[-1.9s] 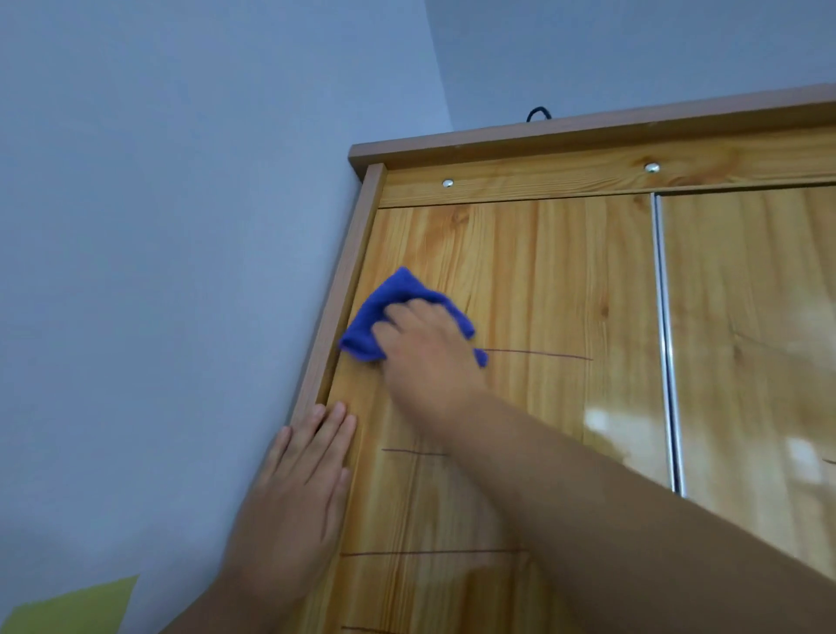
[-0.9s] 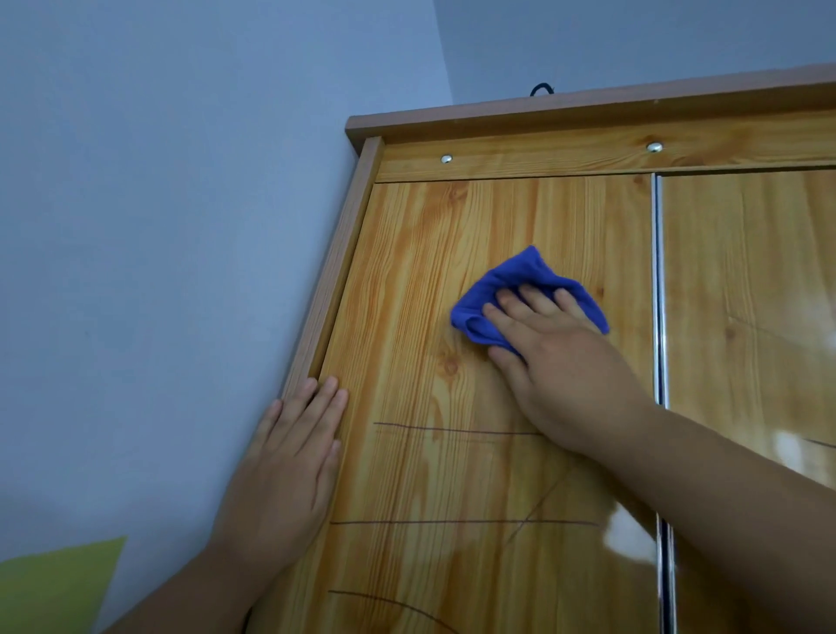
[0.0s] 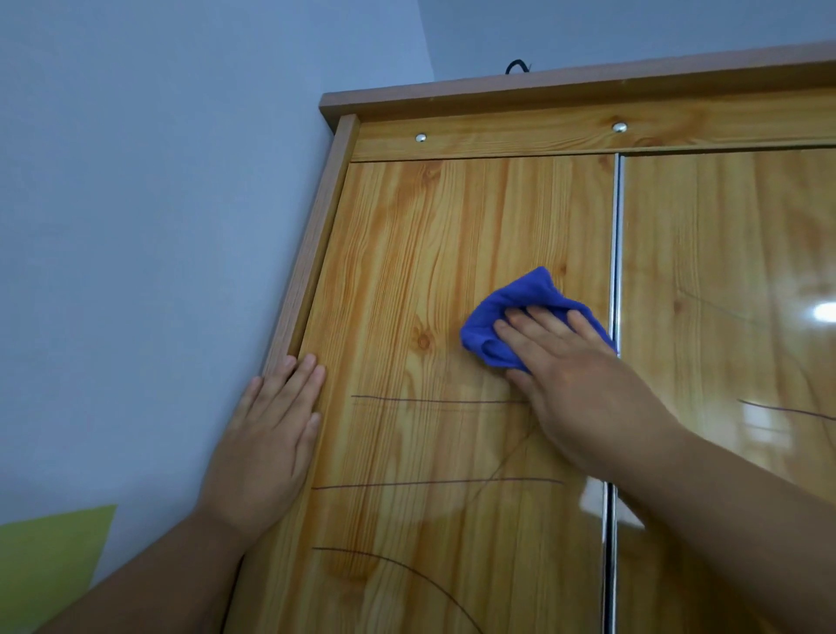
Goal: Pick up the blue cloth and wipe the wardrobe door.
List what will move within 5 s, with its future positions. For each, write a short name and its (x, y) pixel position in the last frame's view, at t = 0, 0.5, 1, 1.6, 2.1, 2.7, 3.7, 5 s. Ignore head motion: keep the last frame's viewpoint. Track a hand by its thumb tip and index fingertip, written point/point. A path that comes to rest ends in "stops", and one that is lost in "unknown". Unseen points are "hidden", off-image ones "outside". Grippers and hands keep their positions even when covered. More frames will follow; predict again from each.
blue cloth: (533, 319) (529, 437) outside (458, 306) (338, 545) (389, 557) outside outside
left hand: (314, 410)/(313, 368) (310, 413)/(313, 368) (309, 411)/(310, 365) (304, 433)/(307, 385) (304, 434)/(306, 387) (303, 433)/(307, 385) (291, 434)/(305, 388) (289, 443)/(301, 393)
right hand: (510, 363)/(495, 310) (506, 500)/(499, 441) outside (440, 350)/(427, 307) (340, 623)/(329, 569) (402, 623)/(380, 574) outside outside

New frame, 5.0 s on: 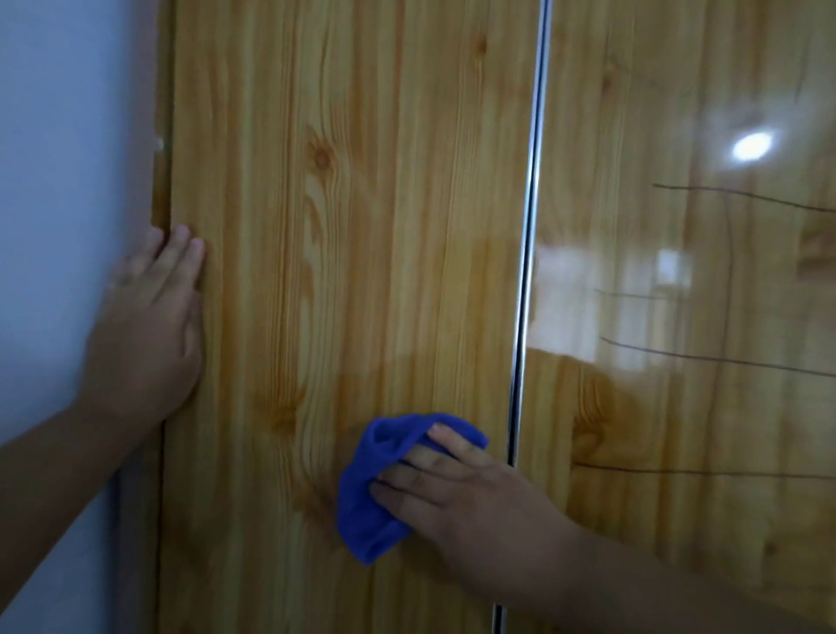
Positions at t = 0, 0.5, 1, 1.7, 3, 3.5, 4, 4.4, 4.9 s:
blue cloth: (398, 477) (566, 467) outside (607, 7) outside (674, 144) outside outside (674, 202)
left hand: (187, 298)/(189, 244) (514, 324)/(488, 261) (607, 114)/(544, 36) (594, 117)/(542, 43) (590, 116)/(535, 39) (576, 113)/(541, 43) stops
right hand: (418, 527)/(381, 504) (600, 404)/(562, 385) outside (608, 56)/(578, 18) outside/(786, 176) (647, 202)/(615, 141) outside outside (665, 264)/(603, 206)

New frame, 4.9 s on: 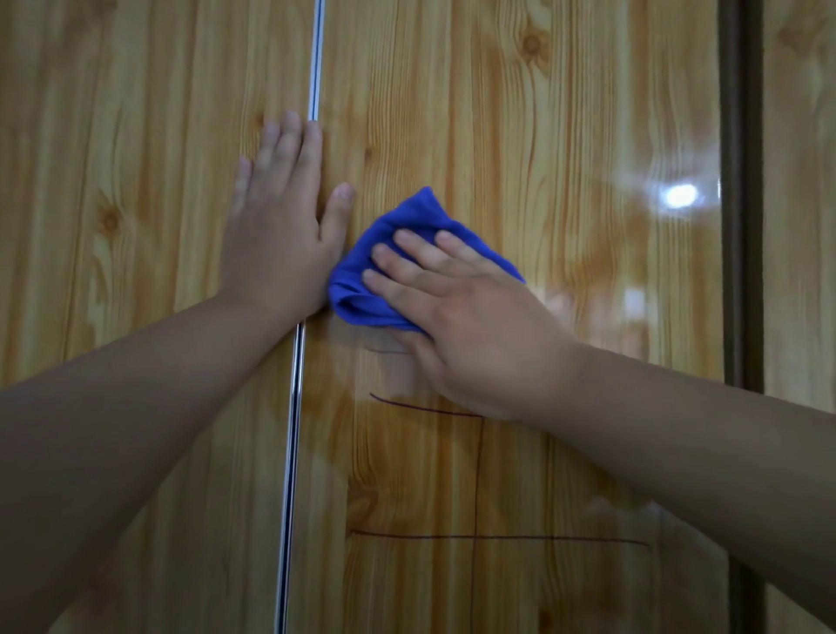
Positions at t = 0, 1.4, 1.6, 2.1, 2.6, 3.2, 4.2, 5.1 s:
blue cloth: (415, 261) (426, 354) (346, 350) (469, 400) (651, 521) (405, 390) (687, 619) (352, 478)
left hand: (338, 180)/(303, 117) (344, 183)/(299, 117) (348, 184)/(303, 116) (344, 185)/(303, 118) (348, 609)/(284, 482) (347, 585)/(285, 489) (339, 579)/(279, 492) (356, 589)/(283, 489)
right hand: (392, 323)/(367, 265) (407, 424)/(384, 358) (328, 416)/(303, 352) (457, 468)/(426, 399) (616, 584)/(589, 493) (370, 452)/(361, 383) outside/(624, 582) (324, 542)/(314, 468)

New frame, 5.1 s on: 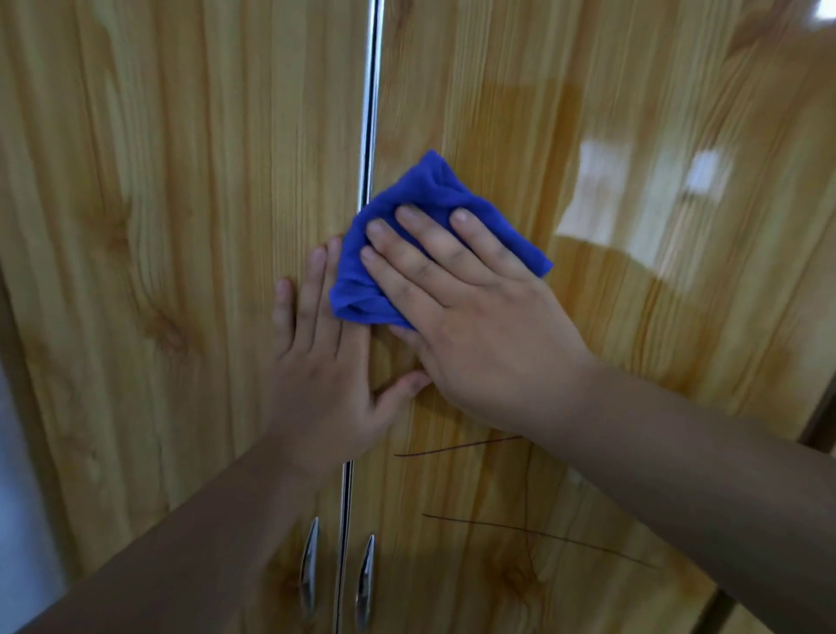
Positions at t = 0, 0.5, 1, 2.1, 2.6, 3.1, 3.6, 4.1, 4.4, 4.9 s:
blue cloth: (428, 246) (622, 394) (680, 426) (615, 385) (449, 450) (503, 466) (702, 390) (450, 467) (427, 484) (746, 462)
left hand: (425, 354)/(351, 254) (423, 356)/(344, 257) (426, 354)/(340, 254) (409, 549)/(353, 407) (424, 524)/(358, 407) (422, 519)/(355, 405) (420, 516)/(351, 404) (422, 531)/(356, 406) (423, 513)/(345, 407) (420, 519)/(339, 406)
right hand: (398, 304)/(385, 232) (600, 452)/(565, 376) (647, 476)/(610, 405) (587, 426)/(584, 349) (422, 499)/(417, 429) (502, 505)/(458, 454) (655, 449)/(643, 384) (425, 512)/(412, 450) (426, 524)/(396, 469) (709, 513)/(698, 453)

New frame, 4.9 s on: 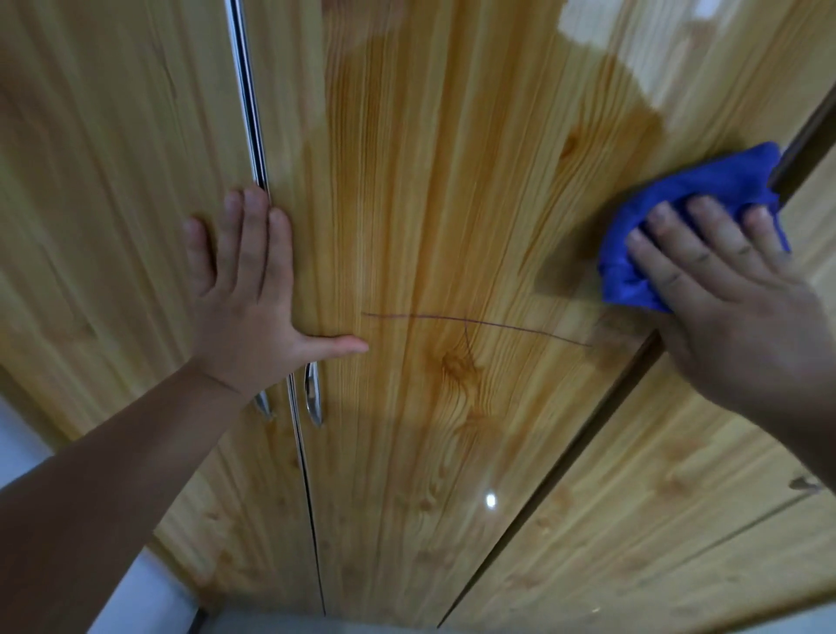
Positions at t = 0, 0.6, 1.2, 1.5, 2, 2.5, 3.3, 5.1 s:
blue cloth: (692, 227) (595, 346) (369, 320) (423, 333) (606, 364) (415, 332) (484, 409) hidden
left hand: (363, 325)/(255, 200) (374, 388)/(288, 277) (372, 373)/(279, 283) (371, 376)/(277, 282) (371, 379)/(277, 282) (375, 372)/(282, 283) (369, 377)/(278, 290) unknown
right hand: (643, 289)/(646, 222) (567, 387)/(551, 333) (373, 353)/(332, 311) (431, 364)/(384, 328) (591, 398)/(557, 355) (416, 361)/(372, 328) (495, 426)/(451, 400) unknown

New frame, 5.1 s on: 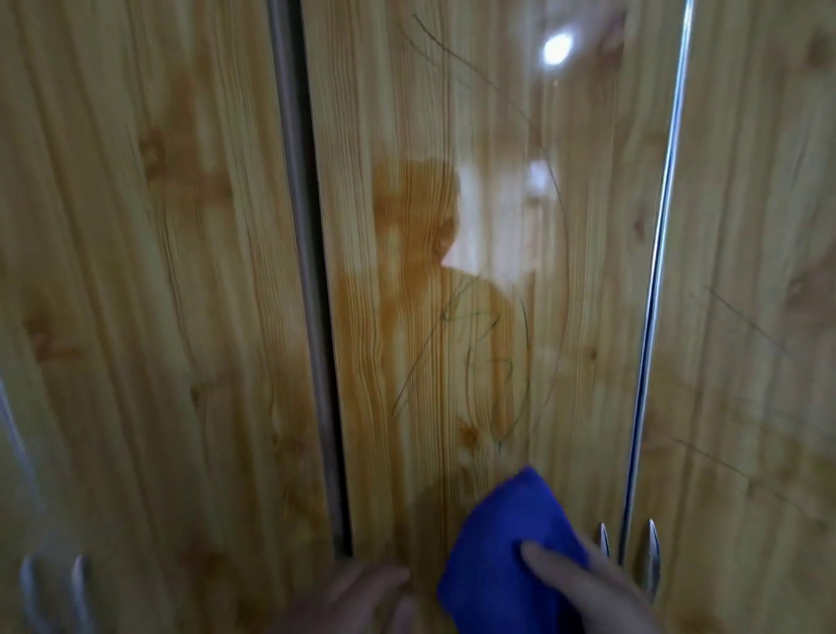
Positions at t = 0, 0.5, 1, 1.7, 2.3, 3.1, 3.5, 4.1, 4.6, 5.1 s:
blue cloth: hidden (502, 528) (552, 186) outside (482, 78) outside (492, 101) (571, 271) outside (521, 162)

